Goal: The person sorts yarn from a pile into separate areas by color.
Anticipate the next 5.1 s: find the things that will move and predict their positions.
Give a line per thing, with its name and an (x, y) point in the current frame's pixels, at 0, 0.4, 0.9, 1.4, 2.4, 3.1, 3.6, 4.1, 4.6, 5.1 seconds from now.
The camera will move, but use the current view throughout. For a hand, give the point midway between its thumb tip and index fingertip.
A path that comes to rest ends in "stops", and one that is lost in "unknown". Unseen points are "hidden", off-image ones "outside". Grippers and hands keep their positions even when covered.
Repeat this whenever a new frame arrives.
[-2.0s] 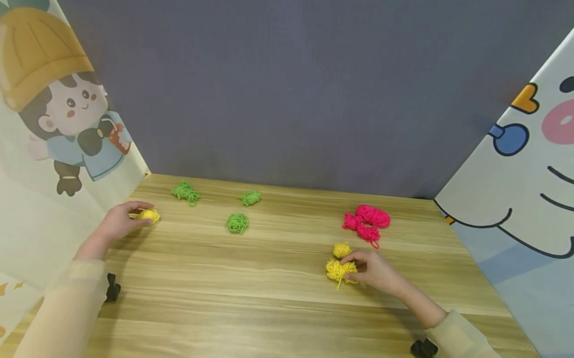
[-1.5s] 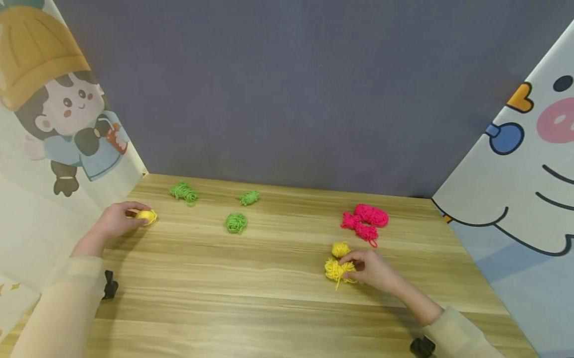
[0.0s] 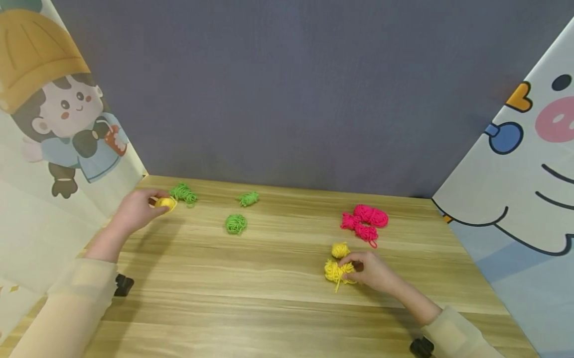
small yellow yarn ball: (166, 204) (176, 200) (188, 194) (199, 192) (238, 202) (266, 213) (283, 223) (300, 238) (311, 245) (320, 250)
left hand: (167, 203) (178, 200) (188, 195) (200, 193) (238, 206) (268, 217) (285, 228) (302, 241) (314, 248) (323, 251)

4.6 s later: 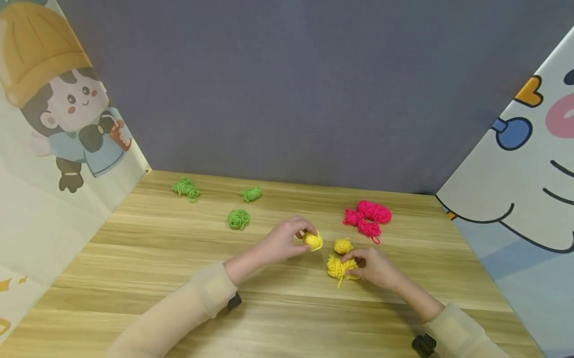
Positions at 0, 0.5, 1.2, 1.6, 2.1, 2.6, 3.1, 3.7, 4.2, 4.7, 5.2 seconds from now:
small yellow yarn ball: (313, 241) (322, 246) stops
left hand: (316, 244) (326, 247) (329, 251) (331, 252) (329, 248) (321, 243) (308, 231) (287, 219) (268, 213) (253, 206) (240, 210)

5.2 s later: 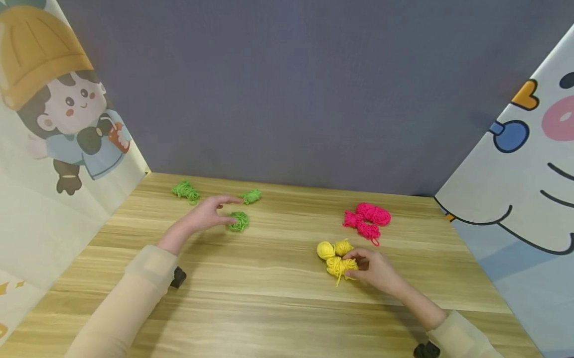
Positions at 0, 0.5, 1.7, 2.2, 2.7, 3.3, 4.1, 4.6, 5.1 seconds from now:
round green yarn ball: (239, 221) (238, 221) (240, 222) (244, 221) (249, 224) (255, 232) (262, 251) (265, 259) (265, 261)
left hand: (239, 212) (238, 218) (241, 221) (245, 220) (250, 225) (255, 232) (263, 254) (265, 260) (264, 263)

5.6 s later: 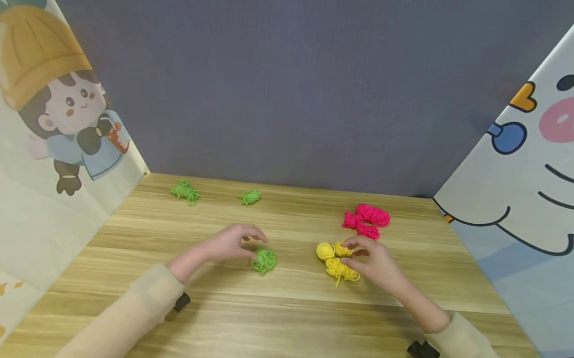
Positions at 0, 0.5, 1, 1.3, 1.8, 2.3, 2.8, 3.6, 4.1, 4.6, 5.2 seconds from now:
left hand: (263, 252) (257, 226) (251, 204) (253, 198) (254, 195) (254, 195) (254, 197) (254, 198) (250, 198) (250, 195) (246, 198)
right hand: (346, 256) (323, 251) (292, 250) (278, 248) (264, 251) (257, 256) (258, 260) stops

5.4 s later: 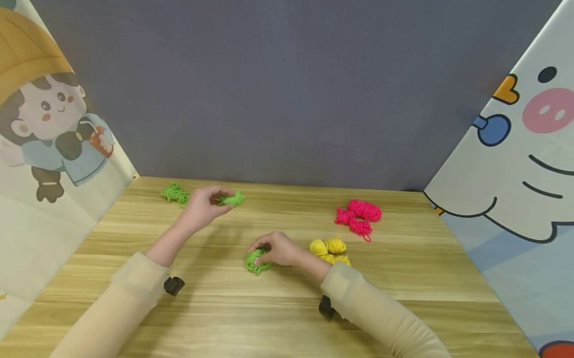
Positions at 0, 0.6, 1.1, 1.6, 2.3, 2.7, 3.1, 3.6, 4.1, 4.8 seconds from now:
small green yarn bundle: (232, 200) (228, 215) (230, 234) (236, 258) (239, 273) stops
left hand: (234, 201) (228, 218) (228, 239) (234, 262) (237, 278) (239, 279) (240, 279) (236, 270) (224, 249) (206, 219)

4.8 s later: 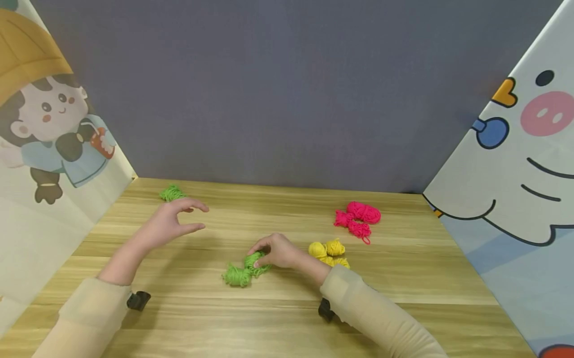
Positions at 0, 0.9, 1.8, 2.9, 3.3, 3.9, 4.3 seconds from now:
loose green yarn bundle: (172, 194) (172, 194) (172, 194) (179, 200) stops
left hand: (205, 220) (183, 198) (172, 199) stops

